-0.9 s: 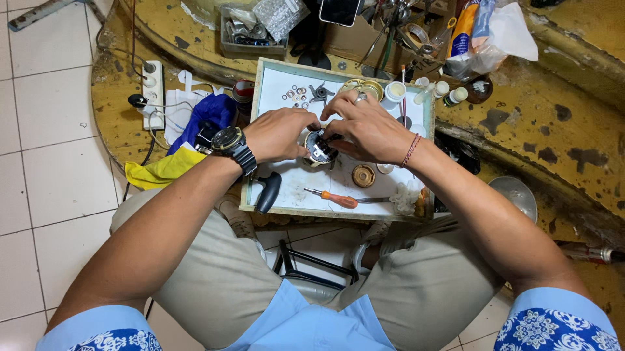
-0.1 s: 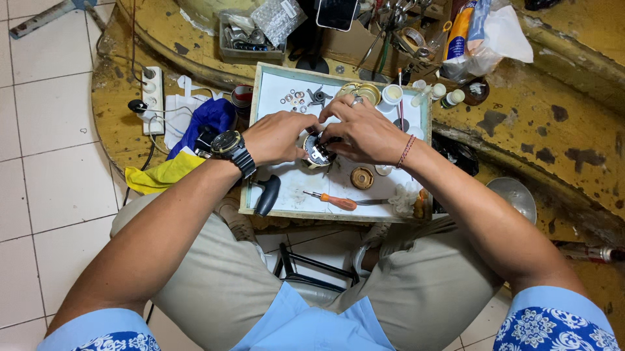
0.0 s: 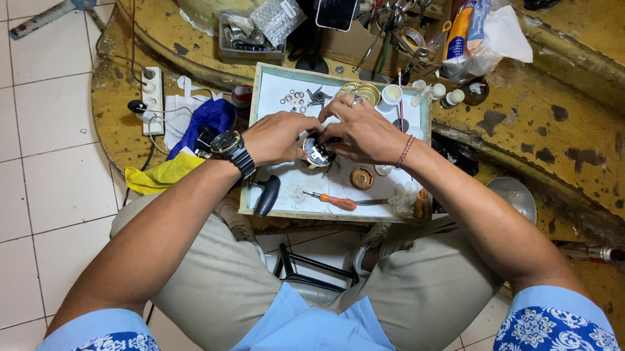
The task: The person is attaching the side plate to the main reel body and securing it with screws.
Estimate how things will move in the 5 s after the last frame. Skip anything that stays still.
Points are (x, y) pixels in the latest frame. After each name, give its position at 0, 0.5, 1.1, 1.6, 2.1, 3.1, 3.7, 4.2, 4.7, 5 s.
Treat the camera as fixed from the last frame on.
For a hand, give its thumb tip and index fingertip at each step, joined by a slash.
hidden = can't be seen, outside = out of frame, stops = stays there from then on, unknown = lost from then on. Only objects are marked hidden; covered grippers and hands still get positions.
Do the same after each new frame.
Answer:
round metal fishing reel body: (317, 151) (317, 151) (317, 152) (318, 152) (317, 152) (315, 152) (315, 152) (316, 151) (327, 148) (337, 151)
left hand: (302, 156)/(318, 131) (303, 154)/(322, 134) (301, 153)/(319, 135) (300, 154)/(319, 134) (299, 155)/(317, 132) (302, 157)/(315, 132) (301, 157)/(313, 133) (301, 157)/(313, 131) (302, 149)/(311, 120) (328, 146)/(320, 111)
right hand: (332, 146)/(327, 142) (330, 147)/(326, 142) (334, 149)/(326, 143) (333, 147)/(326, 141) (329, 142)/(328, 140) (329, 146)/(329, 144) (329, 148)/(326, 143) (328, 145)/(329, 139) (415, 103)/(408, 99) (410, 112)/(401, 112)

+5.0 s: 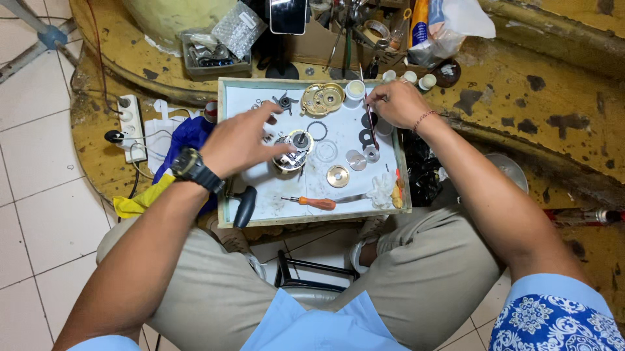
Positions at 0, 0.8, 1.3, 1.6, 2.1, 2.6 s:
round brass gear: (337, 176) (337, 176) (337, 175) (337, 175) (337, 159) hidden
left hand: (290, 149)/(280, 115) (291, 174)/(285, 121) (300, 154)/(279, 106) (309, 134)/(304, 119) (342, 178)/(334, 182) (316, 145)/(332, 133)
right hand: (377, 103)/(368, 104) (359, 137)/(359, 133) (336, 187)/(341, 167) (338, 188)/(341, 165) (340, 161)/(340, 158) (326, 172)/(317, 150)

